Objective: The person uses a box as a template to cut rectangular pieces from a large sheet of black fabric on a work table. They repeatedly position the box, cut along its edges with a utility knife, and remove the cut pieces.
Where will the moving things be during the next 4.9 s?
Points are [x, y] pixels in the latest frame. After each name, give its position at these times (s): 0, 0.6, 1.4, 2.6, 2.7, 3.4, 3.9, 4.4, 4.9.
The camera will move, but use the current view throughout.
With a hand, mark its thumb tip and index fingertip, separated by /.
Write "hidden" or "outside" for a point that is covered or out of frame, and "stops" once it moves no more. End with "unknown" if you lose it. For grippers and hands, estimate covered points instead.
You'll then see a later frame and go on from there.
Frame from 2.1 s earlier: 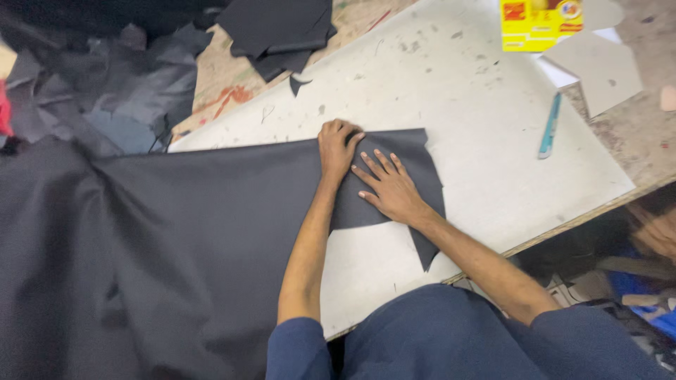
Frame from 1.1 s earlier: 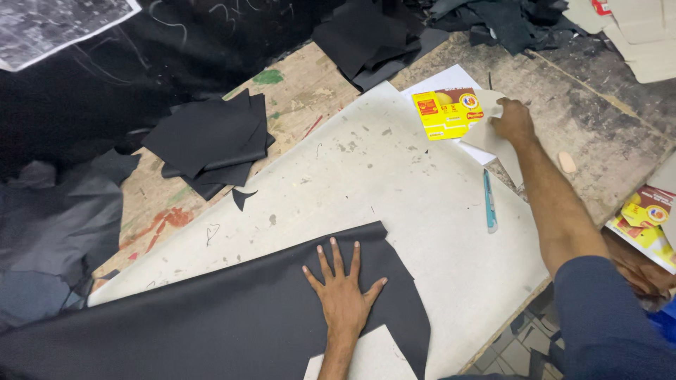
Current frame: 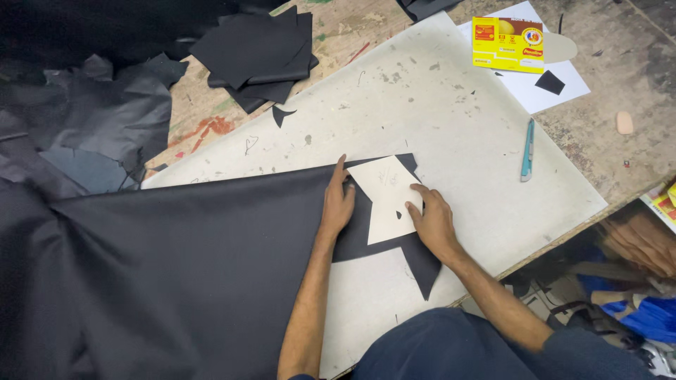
teal utility knife: [527, 150] [527, 150] [527, 150] [527, 150] [527, 150] [504, 171] [402, 152] [416, 176] [425, 160]
left hand: [350, 187]/[342, 157] [393, 196]/[391, 170] [396, 196]/[397, 172] [409, 215]/[403, 175] [407, 215]/[402, 175] [403, 218]/[394, 165] [407, 215]/[393, 158] [413, 215]/[392, 154] [412, 211]/[387, 154]
right hand: [408, 202]/[412, 184] [412, 221]/[421, 196] [416, 231]/[421, 203] [414, 236]/[422, 197] [427, 222]/[428, 193] [508, 176]/[512, 170] [400, 157]/[407, 156] [422, 187]/[426, 185] [443, 161]/[443, 162]

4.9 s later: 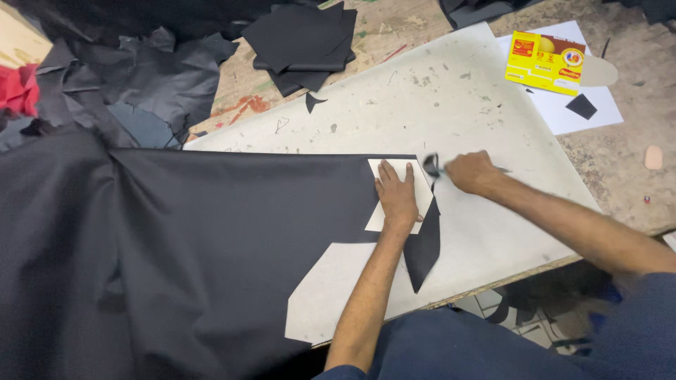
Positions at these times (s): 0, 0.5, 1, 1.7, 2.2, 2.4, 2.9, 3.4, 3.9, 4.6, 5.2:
cream cardboard template: [401, 194] [394, 188] [394, 200] [395, 184] [394, 177] [396, 177] [402, 198] [407, 194] [400, 188] stops
teal utility knife: [444, 172] [403, 152] [395, 154] [439, 148] [378, 186] [382, 188] [395, 152] [374, 147] [369, 83] [424, 183] [421, 183]
thin curved black fabric scrap: [431, 166] [469, 208] stops
short black fabric strip: hidden hidden hidden hidden hidden hidden hidden hidden [341, 142] [363, 149] [363, 149]
left hand: [421, 219]/[407, 161] [409, 211]/[398, 166] [411, 219]/[382, 170] [410, 216]/[397, 196] [413, 218]/[405, 212] [416, 224]/[409, 225] [418, 222]/[404, 202] [421, 222]/[408, 204] [419, 224]/[406, 204] [405, 220]/[399, 199] [375, 213]/[382, 188]
right hand: [462, 176]/[462, 177] [397, 155]/[390, 148] [374, 164]/[366, 157] [424, 159]/[412, 157] [373, 213]/[365, 215] [377, 219]/[364, 219] [397, 187]/[387, 187] [397, 184]/[385, 189] [372, 114]/[364, 118] [414, 194]/[407, 171] [414, 193]/[408, 171]

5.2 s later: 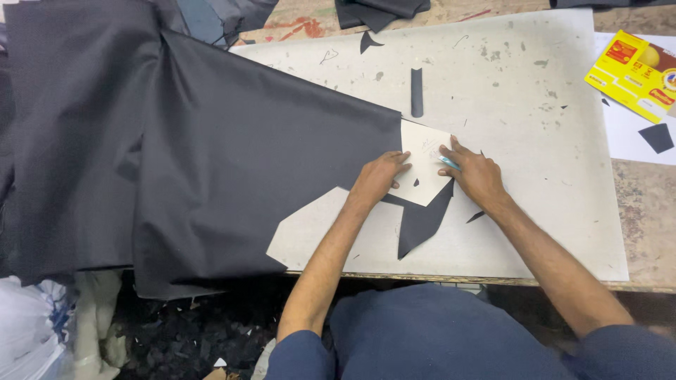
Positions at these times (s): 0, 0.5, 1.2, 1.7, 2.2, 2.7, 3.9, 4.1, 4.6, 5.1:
cream cardboard template: [423, 160] [426, 167] [430, 166] [423, 164] [424, 165] [429, 171] [362, 144] [360, 145] [380, 149] [382, 153]
teal utility knife: [451, 164] [459, 169] [425, 207] [466, 222] [468, 184] [497, 155] [448, 161] [448, 167] [467, 177] [402, 190]
black chevron-shaped fabric piece: hidden hidden hidden hidden hidden hidden [417, 164] [418, 165] [479, 141] [477, 146]
left hand: [393, 179]/[409, 156] [395, 191]/[432, 159] [404, 164]/[433, 160] [391, 184]/[433, 156] [405, 164]/[435, 154] [418, 171]/[449, 160] [357, 117]/[375, 97] [368, 151]/[362, 119] [380, 187]/[376, 150] [381, 185]/[380, 151]
right hand: [440, 173]/[442, 148] [450, 175]/[456, 154] [392, 197]/[390, 188] [458, 224]/[443, 211] [439, 206]/[431, 204] [468, 185]/[458, 181] [434, 168]/[454, 168] [441, 172]/[452, 172] [467, 178]/[469, 167] [395, 189]/[397, 171]

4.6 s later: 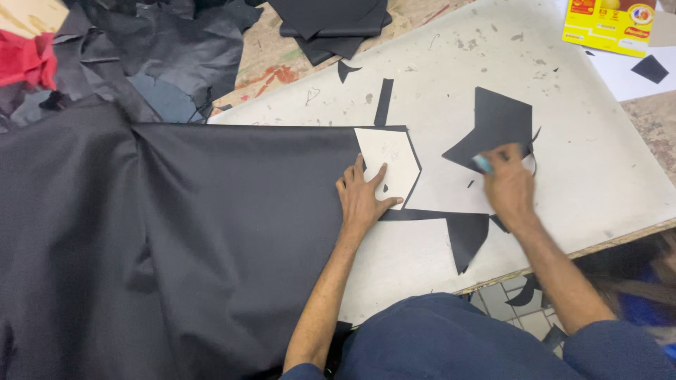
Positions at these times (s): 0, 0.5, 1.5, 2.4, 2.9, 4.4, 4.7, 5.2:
teal utility knife: [484, 165] [425, 199] [430, 192] [434, 190] [441, 177] [438, 208] [412, 129] [380, 125]
right hand: [485, 165]/[482, 155] [418, 201]/[413, 182] [421, 191]/[421, 179] [426, 189]/[422, 176] [447, 189]/[437, 172] [445, 210]/[422, 201] [417, 134]/[410, 128] [363, 134]/[352, 127]

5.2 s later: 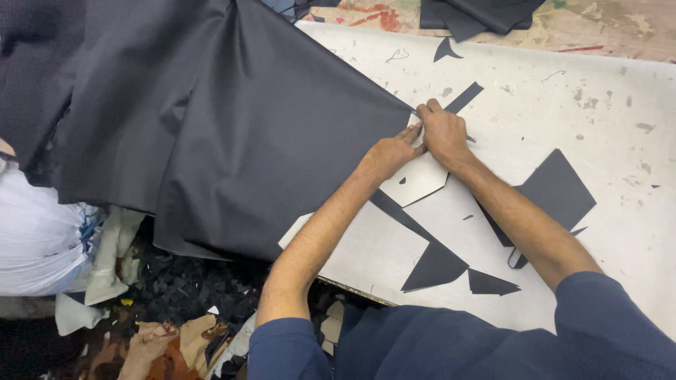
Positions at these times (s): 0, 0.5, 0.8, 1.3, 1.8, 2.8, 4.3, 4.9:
cream cardboard template: [415, 169] [415, 167] [422, 161] [420, 155] [425, 153] [424, 168] [338, 115] [338, 116]
teal utility knife: [449, 127] [466, 144] [517, 177] [454, 131] [405, 147] [442, 104] [480, 94] [480, 94]
black chevron-shaped fabric piece: hidden hidden hidden hidden hidden hidden [405, 166] outside
left hand: [394, 153]/[429, 143] [388, 153]/[427, 142] [392, 150]/[425, 137] [411, 176]/[404, 170] [419, 201]/[412, 191] [428, 196]/[416, 174] [344, 132]/[328, 129] [345, 134]/[329, 131]
right hand: [429, 125]/[422, 113] [447, 141]/[441, 126] [497, 172]/[487, 158] [448, 136]/[429, 127] [389, 168]/[374, 162] [425, 143]/[413, 144] [432, 150]/[433, 136] [502, 15]/outside

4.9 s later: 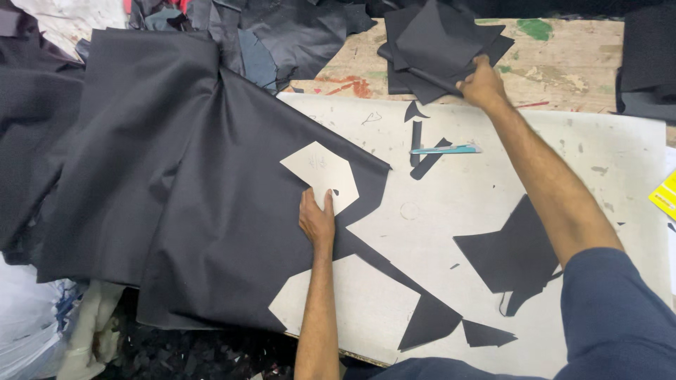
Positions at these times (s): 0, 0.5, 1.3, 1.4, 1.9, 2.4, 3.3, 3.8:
cream cardboard template: [322, 175] [320, 175] [320, 174] [321, 175] [323, 169] [326, 171] [337, 170] [338, 171]
teal utility knife: [446, 150] [446, 150] [446, 150] [446, 150] [446, 150] [446, 150] [386, 238] [437, 234]
black chevron-shaped fabric piece: [507, 251] [509, 254] outside outside hidden hidden hidden hidden
left hand: [330, 192]/[314, 190] [327, 192]/[312, 193] [328, 192]/[315, 192] [328, 192]/[315, 192] [327, 187]/[317, 185] [327, 187]/[319, 183] [340, 193]/[332, 190] [340, 193]/[331, 189]
right hand: [457, 82]/[475, 58] [528, 236]/[548, 225] [663, 113]/outside [546, 199]/[560, 163] [484, 307]/[482, 290] [445, 184]/[427, 155] [361, 267]/[354, 261] [411, 240]/[409, 235]

